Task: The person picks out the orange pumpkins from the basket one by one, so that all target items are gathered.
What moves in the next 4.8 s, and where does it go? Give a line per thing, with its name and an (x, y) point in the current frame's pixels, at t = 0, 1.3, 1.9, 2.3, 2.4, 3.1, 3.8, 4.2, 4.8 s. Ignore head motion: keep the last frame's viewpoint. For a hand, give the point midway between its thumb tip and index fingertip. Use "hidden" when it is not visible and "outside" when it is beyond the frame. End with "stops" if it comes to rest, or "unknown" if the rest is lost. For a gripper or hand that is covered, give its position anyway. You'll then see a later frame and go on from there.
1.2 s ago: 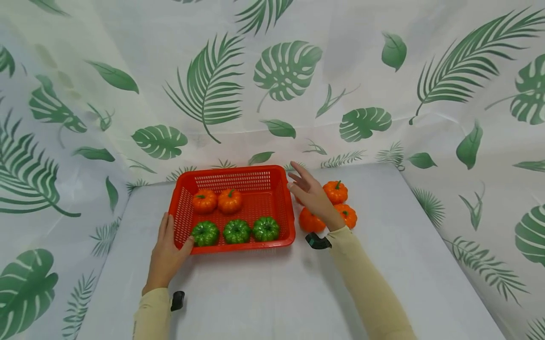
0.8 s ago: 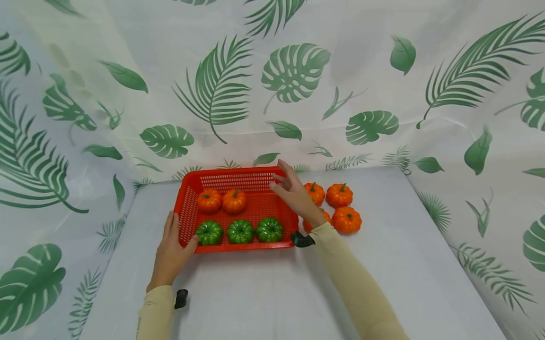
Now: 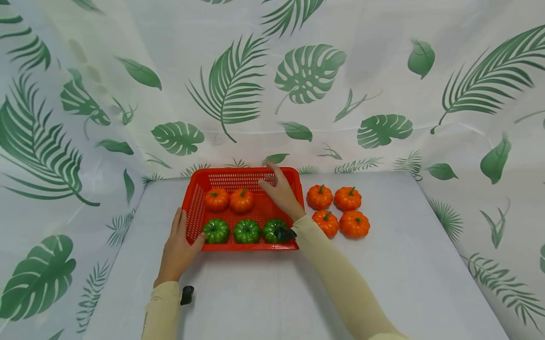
orange toy pumpkin: (242, 200) (241, 200) (241, 201) (242, 198) (243, 197) (255, 189) (284, 181) (308, 176) (351, 181)
right hand: (272, 171) (252, 194) (251, 198) (252, 195) (252, 194) (263, 187) (293, 179) (318, 175) (363, 181)

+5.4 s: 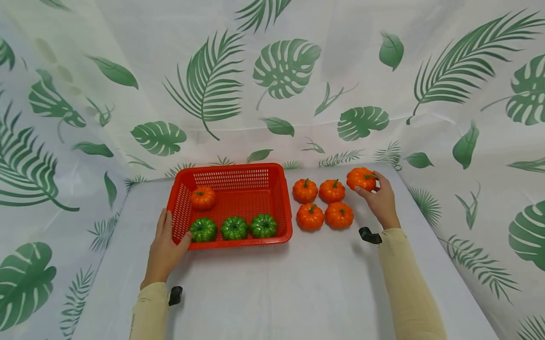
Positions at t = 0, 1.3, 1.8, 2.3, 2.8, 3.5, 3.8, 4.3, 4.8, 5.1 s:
orange toy pumpkin: (361, 180) (357, 191) stops
right hand: (373, 178) (375, 189) (374, 180) (350, 171) (308, 172) (252, 175) (236, 179) (217, 180) (214, 188) (213, 193)

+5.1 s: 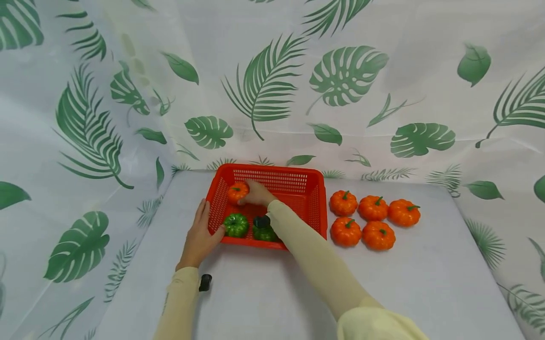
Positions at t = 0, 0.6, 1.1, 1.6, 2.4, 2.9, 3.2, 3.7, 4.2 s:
orange toy pumpkin: (238, 193) (240, 191) (246, 189) (256, 186) (282, 187) (303, 193) (318, 197) (348, 204) (399, 222)
right hand: (250, 191) (251, 190) (257, 188) (265, 186) (291, 186) (313, 192) (329, 196) (360, 203) (414, 223)

